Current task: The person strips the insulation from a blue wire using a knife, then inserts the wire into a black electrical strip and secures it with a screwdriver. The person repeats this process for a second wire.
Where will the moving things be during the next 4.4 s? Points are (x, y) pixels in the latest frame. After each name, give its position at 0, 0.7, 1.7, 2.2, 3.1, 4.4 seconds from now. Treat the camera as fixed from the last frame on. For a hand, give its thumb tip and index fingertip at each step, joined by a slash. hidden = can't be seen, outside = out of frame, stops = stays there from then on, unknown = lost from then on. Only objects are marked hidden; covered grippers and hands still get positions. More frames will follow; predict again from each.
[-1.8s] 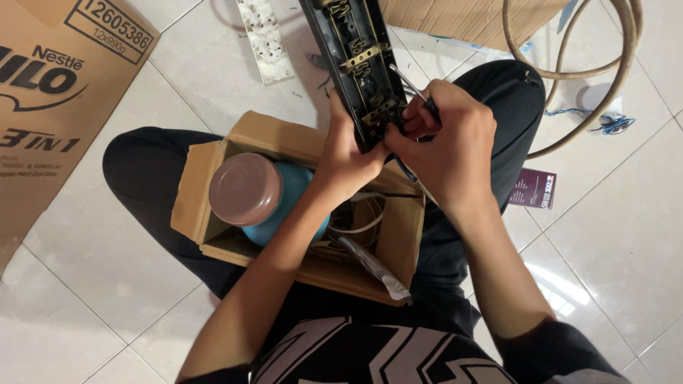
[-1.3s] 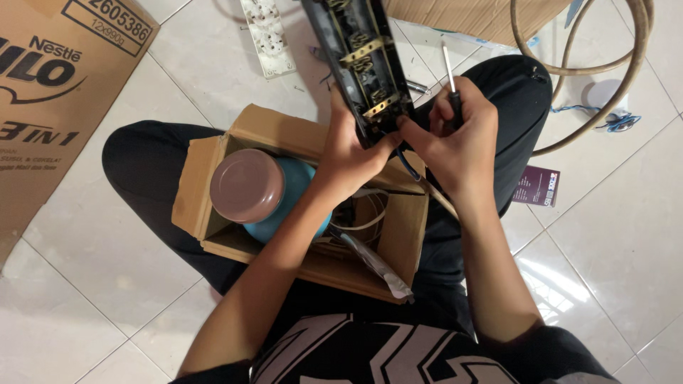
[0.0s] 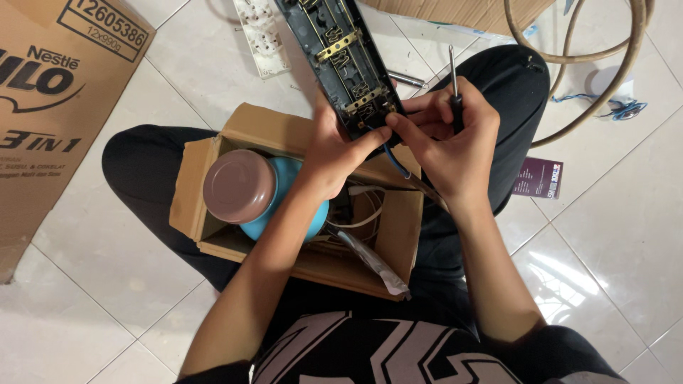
black power strip base: (339, 53) (345, 54) (339, 57) (330, 56) (327, 59) (326, 61)
black-handled screwdriver: (455, 94) (452, 90) (477, 85) (484, 155) (577, 58) (420, 125)
beige cable with blue wire: (414, 179) (416, 180) (413, 174) (415, 173) (410, 168) (398, 176)
left hand: (389, 132)/(374, 85) (391, 132)/(366, 85) (386, 130)/(362, 79) (383, 124)/(360, 75) (376, 120)/(366, 81) (369, 130)/(350, 88)
right hand: (395, 114)/(437, 120) (389, 119)/(439, 118) (475, 76)/(463, 110) (483, 160)/(466, 183) (513, 78)/(551, 87) (369, 145)/(415, 146)

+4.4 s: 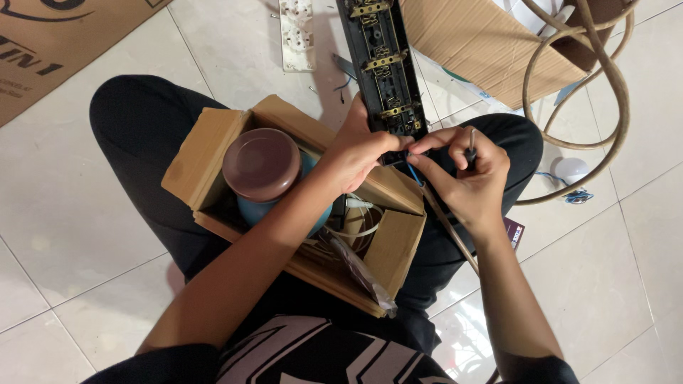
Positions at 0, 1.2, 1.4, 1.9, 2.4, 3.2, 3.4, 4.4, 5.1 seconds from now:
black power strip base: (383, 66) (364, 54) (319, 16) (320, 14) (324, 1) (291, 35) (299, 39) (288, 37) (286, 45)
black-handled screwdriver: (471, 149) (584, 149) (569, 173) (583, 164) (528, 137) (356, 86) (349, 93) (325, 99) (358, 85)
beige cable with blue wire: (425, 190) (428, 186) (422, 173) (425, 168) (431, 167) (418, 155) (421, 155) (421, 150) (415, 156)
left hand: (404, 141)/(393, 97) (411, 141)/(398, 95) (393, 130)/(371, 80) (397, 125)/(376, 81) (401, 130)/(378, 84) (380, 121)/(337, 76) (383, 122)/(346, 79) (385, 118)/(341, 77) (379, 123)/(331, 79)
right hand: (413, 154)/(462, 167) (526, 137)/(554, 155) (526, 155)/(546, 171) (555, 151)/(573, 157) (493, 127)/(495, 144) (353, 101)/(359, 96) (354, 101)/(359, 97) (330, 99)/(330, 102) (356, 93)/(358, 87)

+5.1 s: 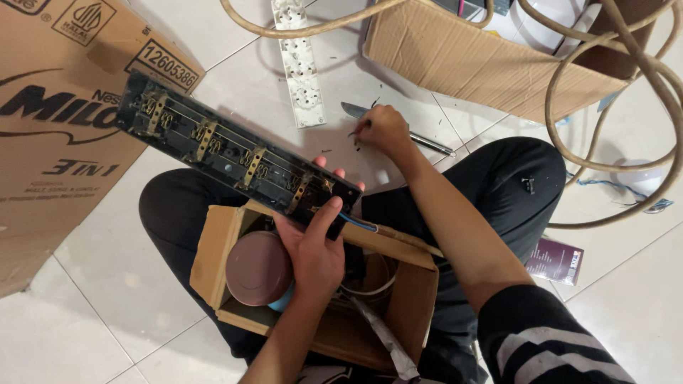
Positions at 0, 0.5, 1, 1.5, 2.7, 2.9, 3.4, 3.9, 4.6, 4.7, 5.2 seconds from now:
black power strip base: (235, 153) (240, 151) (238, 152) (243, 143) (284, 147) (285, 152) (280, 153) (283, 159) (280, 158) (282, 156) (290, 157)
black-handled screwdriver: (359, 130) (354, 140) (380, 103) (386, 82) (430, 255) (437, 249) (445, 251) (444, 239) (433, 235) (434, 236) (454, 250)
beige cable with blue wire: (384, 231) (385, 234) (385, 232) (391, 236) (378, 247) (377, 248) (393, 252) (395, 250) (385, 247) (385, 247) (395, 246)
left hand: (338, 204)/(291, 165) (340, 205)/(290, 163) (339, 203)/(299, 162) (346, 202)/(308, 165) (353, 220)/(305, 166) (353, 225)/(295, 169) (298, 200)/(298, 168) (282, 219)/(300, 174) (281, 216)/(296, 167) (295, 214)/(300, 171) (294, 205)/(305, 172)
right hand: (357, 138)/(359, 131) (360, 145)/(364, 140) (363, 116)/(364, 123) (381, 89)/(392, 86) (387, 255)/(391, 247) (391, 249)/(394, 241) (396, 257)/(399, 250) (400, 252)/(401, 251) (391, 248)/(392, 244) (391, 247)/(390, 244) (398, 246)/(400, 238)

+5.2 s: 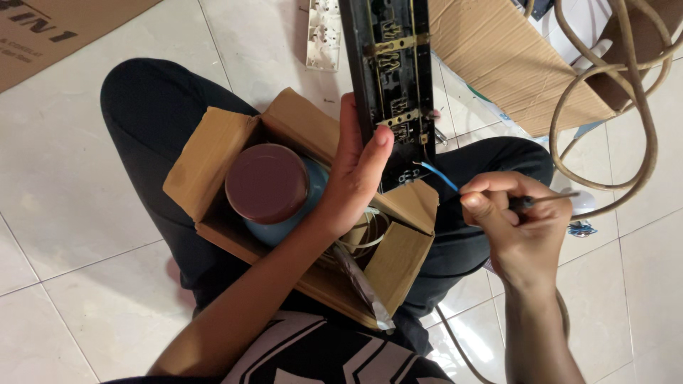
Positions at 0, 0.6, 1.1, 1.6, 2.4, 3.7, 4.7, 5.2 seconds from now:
black power strip base: (393, 73) (389, 72) (383, 71) (377, 69) (375, 66) (382, 66) (387, 65) (395, 67)
black-handled screwdriver: (531, 202) (515, 221) (489, 226) (482, 235) (465, 237) (488, 245) (470, 218) (461, 224)
beige cable with blue wire: (460, 193) (448, 193) (442, 187) (440, 184) (427, 182) (446, 177) (424, 181) (426, 180)
left hand: (388, 125)/(389, 97) (374, 125)/(379, 101) (394, 136)/(388, 96) (422, 154)/(384, 96) (412, 145)/(385, 96) (417, 153)/(385, 95) (418, 158)/(392, 99) (415, 161)/(399, 97)
right hand: (465, 193)/(468, 186) (458, 191)/(462, 189) (454, 182)/(456, 188) (447, 180)/(453, 186) (432, 186)/(438, 190) (459, 180)/(455, 185) (428, 183)/(435, 184) (423, 187)/(431, 184)

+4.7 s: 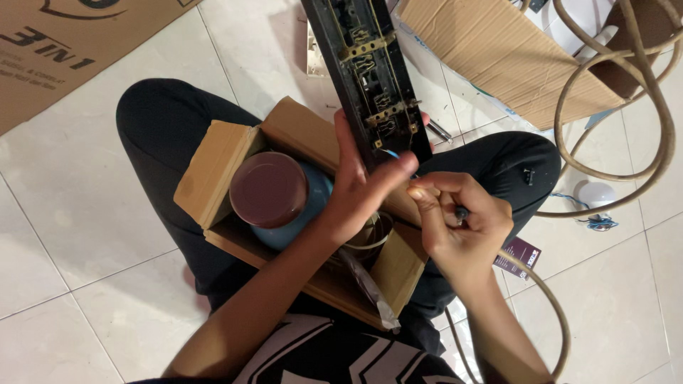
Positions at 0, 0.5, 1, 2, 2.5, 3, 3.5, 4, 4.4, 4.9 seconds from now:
black power strip base: (369, 69) (377, 70) (373, 72) (372, 76) (383, 79) (391, 78) (393, 69) (390, 71) (385, 67) (384, 45)
black-handled screwdriver: (460, 214) (451, 221) (449, 220) (479, 192) (478, 164) (474, 159) (487, 152) (494, 153) (527, 156) (524, 132)
beige cable with blue wire: (413, 180) (414, 179) (410, 182) (428, 207) (433, 209) (437, 212) (434, 216) stops
left hand: (406, 158)/(378, 102) (402, 161)/(384, 99) (403, 151)/(387, 97) (404, 152)/(378, 105) (412, 158)/(385, 116) (414, 164)/(388, 115) stops
right hand: (417, 182)/(424, 183) (412, 186)/(418, 183) (414, 184)/(418, 183) (430, 173)/(437, 166) (421, 147)/(426, 136) (427, 146)/(432, 136) (426, 149)/(434, 147) (447, 143)/(451, 134) (520, 159)/(546, 143) (560, 129)/(596, 112)

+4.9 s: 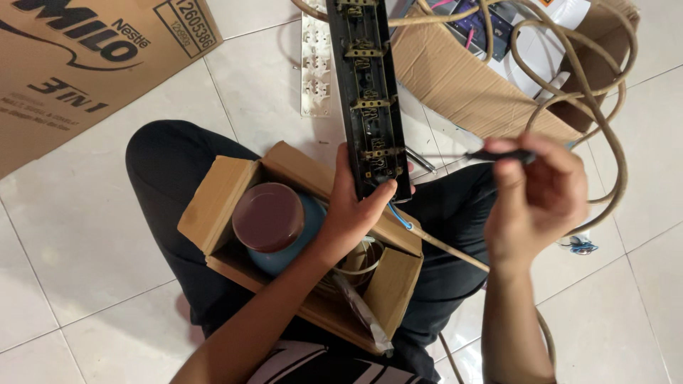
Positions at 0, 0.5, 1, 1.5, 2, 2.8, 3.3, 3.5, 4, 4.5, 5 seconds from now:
black-handled screwdriver: (482, 156) (447, 171) (445, 170) (445, 170) (438, 167) (441, 163) (436, 166) stops
right hand: (508, 153)/(533, 140) (473, 171)/(491, 175) (468, 169)/(489, 172) (468, 169)/(487, 172) (449, 165)/(475, 155) (460, 155)/(492, 161) (468, 162)/(477, 155) (460, 163)/(475, 162) (460, 166)/(474, 168) (462, 164)/(477, 167) (462, 163)/(480, 166)

